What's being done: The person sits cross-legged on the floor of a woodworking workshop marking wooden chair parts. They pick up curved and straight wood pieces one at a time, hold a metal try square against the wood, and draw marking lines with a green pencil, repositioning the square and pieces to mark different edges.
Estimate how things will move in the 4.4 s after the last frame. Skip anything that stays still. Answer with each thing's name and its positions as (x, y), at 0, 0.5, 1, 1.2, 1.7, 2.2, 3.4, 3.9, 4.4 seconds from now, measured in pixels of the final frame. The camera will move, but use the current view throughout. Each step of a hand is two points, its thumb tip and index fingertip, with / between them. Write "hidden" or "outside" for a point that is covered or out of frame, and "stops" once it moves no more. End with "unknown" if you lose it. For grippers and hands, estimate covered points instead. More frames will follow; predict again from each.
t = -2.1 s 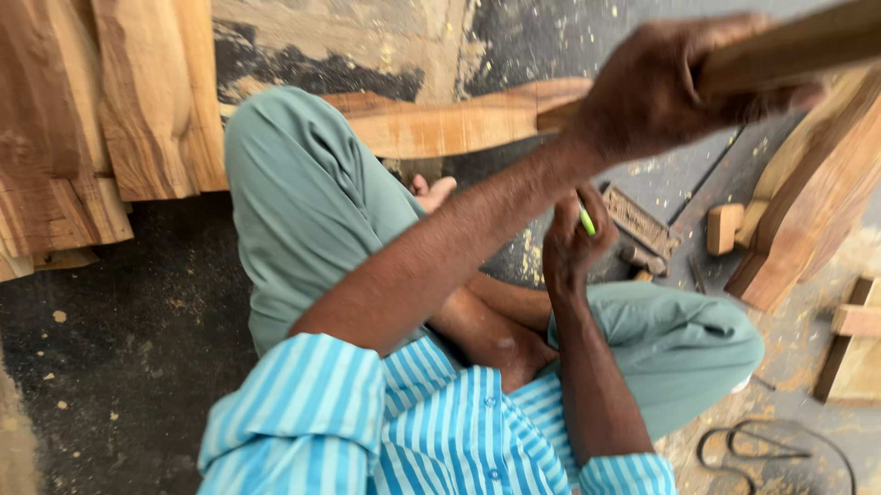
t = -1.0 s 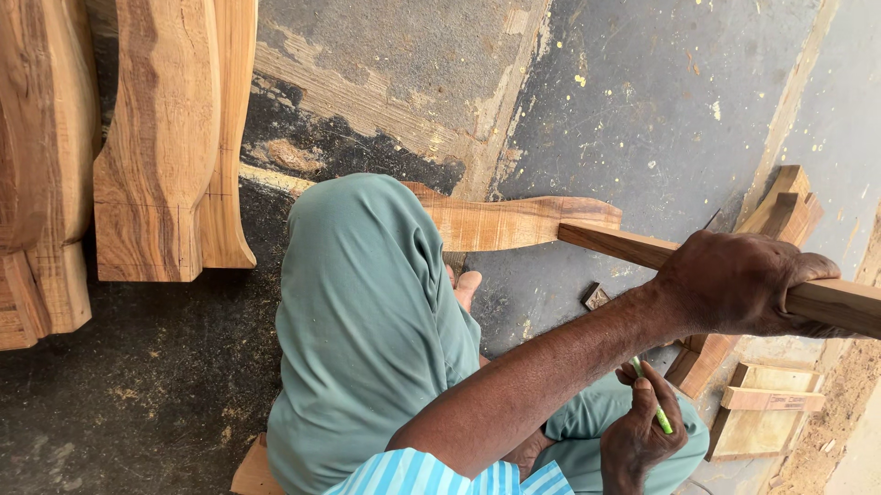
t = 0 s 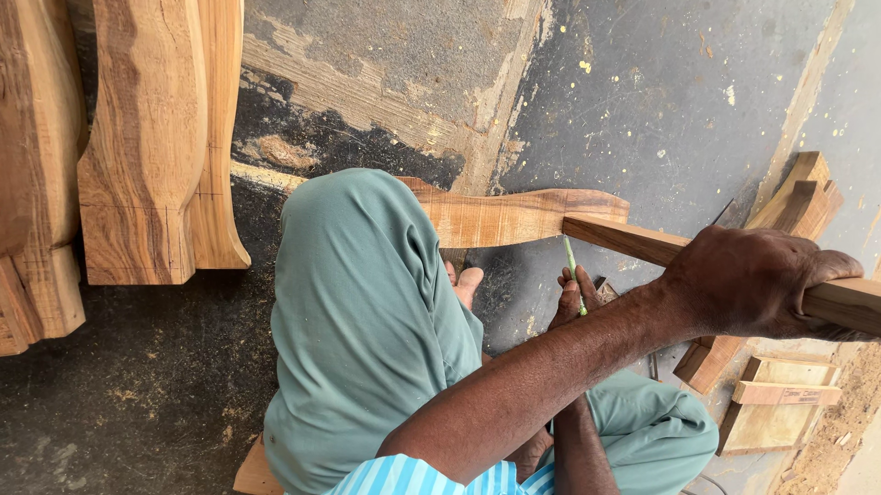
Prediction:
straight wooden bar: (705, 261) (703, 262) (703, 263) (703, 263) (702, 263) (702, 263) (624, 52) (646, 89) (646, 89)
curved wooden chair leg: (482, 220) (482, 220) (482, 220) (482, 220) (482, 220) (482, 220) (482, 220) (495, 222) (526, 234)
metal try square: (614, 298) (614, 298) (614, 298) (614, 298) (614, 298) (614, 298) (614, 298) (606, 292) (618, 209)
green pencil: (574, 274) (573, 273) (573, 272) (573, 272) (573, 273) (595, 281) hidden (651, 321) (669, 213)
left hand: (843, 333)/(857, 270) (839, 334)/(853, 271) (841, 336)/(851, 271) (840, 337)/(854, 273) (837, 336)/(849, 271) (825, 335)/(841, 274) (508, 71)/(482, 33) (465, 191)/(416, 186) (538, 278)/(561, 225)
right hand: (574, 288)/(580, 271) (570, 281)/(575, 267) (573, 279)/(577, 265) (574, 280)/(577, 265) (574, 278)/(578, 264) (609, 316)/(603, 303) (606, 220)/(626, 217) (595, 282)/(628, 302) (604, 229)/(627, 209)

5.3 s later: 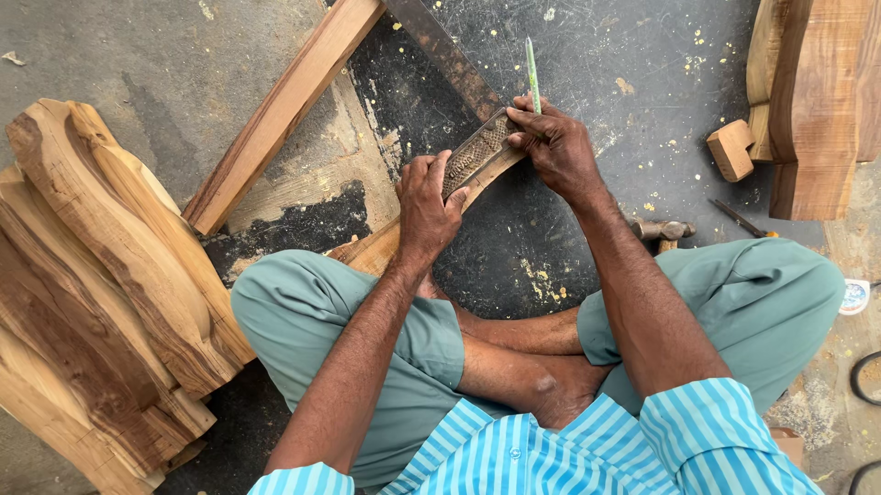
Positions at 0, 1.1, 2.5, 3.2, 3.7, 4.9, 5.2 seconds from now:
green pencil: (533, 80) (534, 80) (526, 177) (504, 193) (550, 130) stops
right hand: (511, 140)/(506, 115) (521, 137)/(510, 118) (521, 186)/(520, 173) (493, 199)/(496, 186) (543, 143)/(541, 135) (527, 143)/(526, 137) (526, 144)/(524, 136)

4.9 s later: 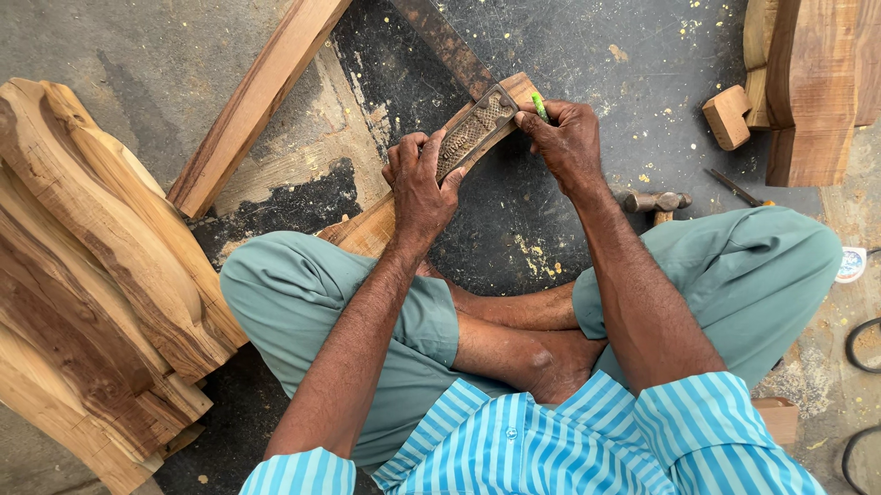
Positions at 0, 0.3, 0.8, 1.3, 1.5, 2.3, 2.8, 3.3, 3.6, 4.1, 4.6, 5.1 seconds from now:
curved wooden chair leg: (432, 176) (432, 176) (432, 176) (432, 176) (432, 176) (432, 176) (432, 176) (432, 176) (432, 176) (417, 116) (524, 60) (499, 75)
metal try square: (482, 87) (482, 86) (478, 85) (474, 85) (477, 84) (477, 85) (476, 84) (407, 24) (333, 24) (335, 34) stops
green pencil: (540, 107) (540, 107) (531, 146) (535, 131) (482, 182) (486, 184) (531, 143) (618, 162) (567, 167) (544, 175) (565, 178) (533, 191)
left hand: (462, 173)/(443, 134) (463, 173)/(443, 133) (466, 171)/(445, 131) (468, 170)/(447, 131) (468, 169)/(446, 130) (467, 169)/(446, 130) (467, 169)/(446, 130) (414, 122)/(382, 89) (361, 112)/(324, 88) (430, 143)/(377, 116) (491, 122)/(496, 138) (461, 135)/(471, 140)
right hand: (520, 117)/(519, 111) (518, 118)/(517, 111) (539, 140)/(534, 141) (528, 131)/(530, 133) (481, 186)/(483, 171) (480, 193)/(484, 175) (523, 142)/(526, 140) (602, 163)/(590, 172) (559, 167)/(566, 182) (513, 176)/(516, 177) (563, 158)/(522, 175) (521, 173)/(502, 197)

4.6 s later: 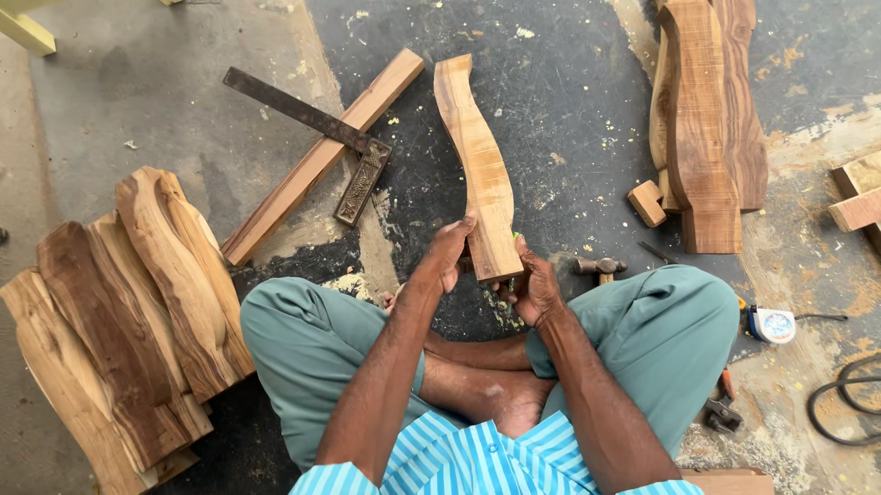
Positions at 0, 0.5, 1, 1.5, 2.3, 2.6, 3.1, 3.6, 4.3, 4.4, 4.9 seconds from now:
curved wooden chair leg: (480, 162) (466, 173) (437, 194) (495, 227) (475, 228) (487, 233) (430, 235) stops
metal try square: (361, 143) (361, 143) (361, 143) (361, 143) (361, 143) (361, 143) (342, 145) (444, 215) (462, 197) stops
green pencil: (516, 245) (492, 254) (521, 277) (521, 277) (521, 277) (521, 277) (521, 277) (551, 221) (528, 190) stops
left hand: (471, 210)/(480, 225) (449, 220)/(461, 227) (413, 247)/(392, 258) (407, 175)/(384, 146) (494, 287)/(500, 290) (367, 205)/(327, 198) (362, 189)/(331, 182) (453, 269)/(473, 232) (466, 268)/(489, 219) stops
right hand: (524, 236)/(496, 250) (492, 246)/(480, 268) (544, 204)/(561, 194) (598, 291)/(615, 261) (538, 319)/(548, 279) (611, 249)/(588, 212) (522, 257)/(532, 236) (557, 216)/(550, 217) (524, 199)/(519, 201) stops

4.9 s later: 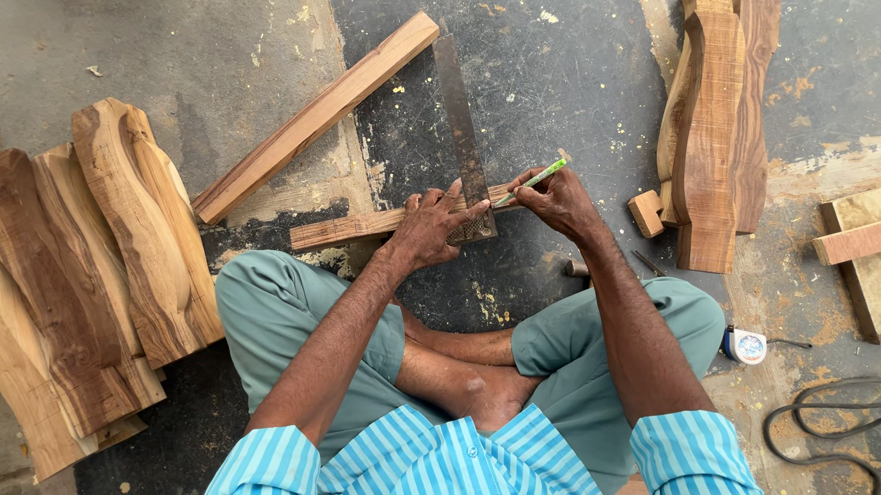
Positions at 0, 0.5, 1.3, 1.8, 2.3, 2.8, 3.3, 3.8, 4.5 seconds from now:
curved wooden chair leg: (420, 217) (420, 217) (420, 217) (420, 217) (420, 217) (420, 217) (420, 217) (442, 207) (465, 215)
metal try square: (472, 179) (474, 177) (484, 177) (512, 173) (511, 172) (512, 172) (497, 154) (113, 381) outside
green pencil: (530, 183) (529, 178) (565, 177) (570, 175) (566, 173) (560, 165) (572, 216) (505, 221) (505, 221)
left hand: (455, 256)/(488, 209) (453, 254)/(487, 206) (456, 251)/(491, 203) (473, 249)/(508, 201) (474, 247)/(512, 197) (474, 249)/(510, 198) (475, 223)/(478, 159) (227, 400)/(172, 373) (276, 398)/(263, 379)
right hand: (518, 191)/(516, 193) (511, 184)/(509, 187) (541, 183)/(535, 189) (545, 182)/(535, 188) (542, 185)/(535, 189) (530, 173)/(524, 172) (532, 231)/(537, 243) (460, 238)/(465, 200) (488, 213)/(458, 198)

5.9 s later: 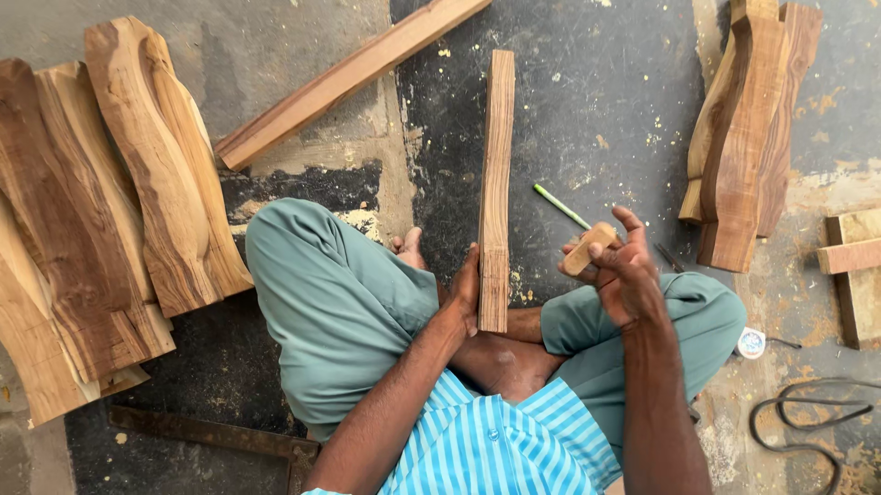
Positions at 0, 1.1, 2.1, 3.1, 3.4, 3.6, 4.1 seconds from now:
curved wooden chair leg: (496, 193) (500, 188) (498, 183) (504, 215) (501, 203) (500, 216) (505, 225)
small wooden block marking gauge: (588, 252) (502, 270) (503, 271) (529, 318) (521, 317) (571, 195) (513, 115)
left hand: (472, 245)/(503, 263) (476, 231)/(509, 244) (476, 233)/(515, 251) (474, 271)/(491, 280) (525, 215)/(474, 189) (520, 222)/(477, 181) (523, 239)/(480, 192)
right hand: (597, 253)/(613, 218) (484, 296)/(508, 279) (482, 285)/(511, 264) (515, 339)/(509, 300) (515, 342)/(500, 306) (550, 213)/(568, 206) (487, 145)/(519, 135)

